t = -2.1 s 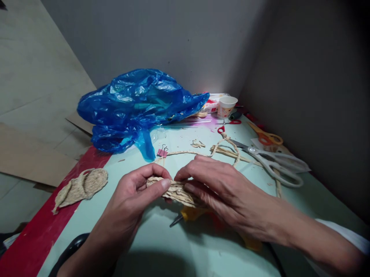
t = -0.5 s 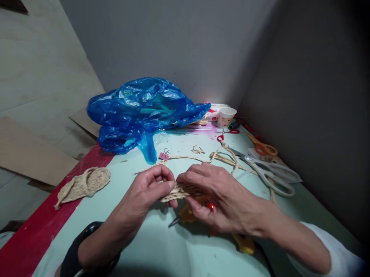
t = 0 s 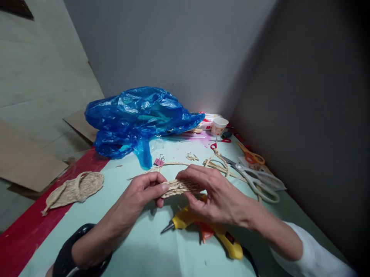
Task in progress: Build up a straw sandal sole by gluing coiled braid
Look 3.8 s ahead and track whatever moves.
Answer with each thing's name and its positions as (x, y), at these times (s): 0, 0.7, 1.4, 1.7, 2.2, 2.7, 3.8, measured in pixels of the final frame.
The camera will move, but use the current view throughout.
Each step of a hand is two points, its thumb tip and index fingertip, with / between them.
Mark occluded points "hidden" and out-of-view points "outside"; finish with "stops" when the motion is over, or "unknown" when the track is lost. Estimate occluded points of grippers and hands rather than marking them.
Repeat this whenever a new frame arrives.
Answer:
coiled straw sandal sole: (178, 188) (179, 192) (177, 183) (179, 184) (179, 175) (173, 177) (181, 188)
left hand: (172, 183)/(166, 192) (175, 188)/(175, 201) (166, 173)/(170, 182) (171, 179)/(169, 190) (166, 169)/(169, 175) (173, 182)/(168, 182) unknown
right hand: (189, 194)/(177, 184) (188, 198)/(176, 187) (190, 189)/(178, 176) (187, 192)/(176, 179) (188, 186)/(182, 164) (190, 172)/(183, 159) (190, 180)/(184, 169)

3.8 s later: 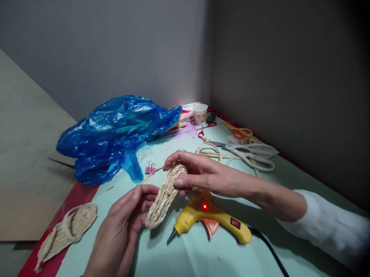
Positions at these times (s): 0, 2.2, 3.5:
coiled straw sandal sole: (166, 195) (174, 174) (105, 180)
long braided straw strand: (212, 146) (212, 146) (188, 181)
right hand: (173, 183)/(165, 173) (179, 164)/(178, 152) (179, 183)/(173, 183)

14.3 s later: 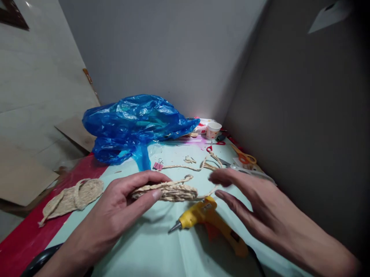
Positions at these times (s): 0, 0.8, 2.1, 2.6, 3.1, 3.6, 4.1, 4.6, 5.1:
coiled straw sandal sole: (166, 192) (176, 195) (186, 191) (182, 194) (187, 199) (182, 192) (180, 191) (178, 204) (181, 213)
long braided straw strand: (206, 160) (208, 159) (210, 151) (209, 154) (209, 156) (209, 154) (207, 155) (208, 156) (211, 157)
left hand: (164, 187)/(169, 183) (170, 190)/(173, 184) (165, 194)/(187, 187) (172, 192)/(178, 184) (177, 197)/(187, 189) (174, 188)/(177, 183) (174, 184)/(177, 182) (178, 191)/(180, 195) (186, 198)/(192, 208)
right hand: (218, 198)/(209, 191) (218, 189)/(198, 185) (220, 205)/(202, 189) (218, 188)/(200, 179) (213, 194)/(200, 192) (207, 201)/(196, 185) (207, 199)/(195, 184) (211, 201)/(191, 195) (209, 205)/(195, 206)

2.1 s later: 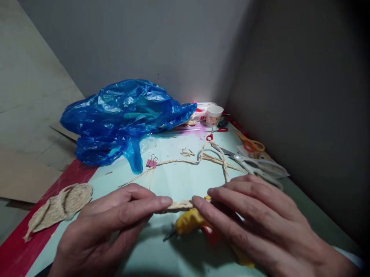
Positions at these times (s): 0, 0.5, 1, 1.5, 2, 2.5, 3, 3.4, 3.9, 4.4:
coiled straw sandal sole: (173, 206) (170, 207) (176, 214) (170, 204) (169, 200) (168, 215) (172, 226) (173, 233) (165, 234) (154, 227)
long braided straw strand: (206, 146) (206, 149) (205, 151) (206, 149) (204, 150) (205, 151) (209, 152) stops
left hand: (148, 209)/(173, 203) (158, 204)/(165, 194) (165, 209)/(175, 202) (162, 198)/(165, 191) (161, 192)/(168, 187) (169, 199)/(173, 202) (178, 206)/(188, 215) (186, 210)/(195, 223) (181, 208)/(189, 211) (167, 194)/(171, 194)
right hand: (220, 224)/(195, 202) (218, 196)/(193, 186) (211, 204)/(193, 203) (203, 214)/(188, 195) (204, 208)/(187, 192) (209, 211)/(184, 204) (207, 216)/(188, 218) (202, 220)/(193, 227) (193, 217)/(173, 200) (195, 189)/(183, 181)

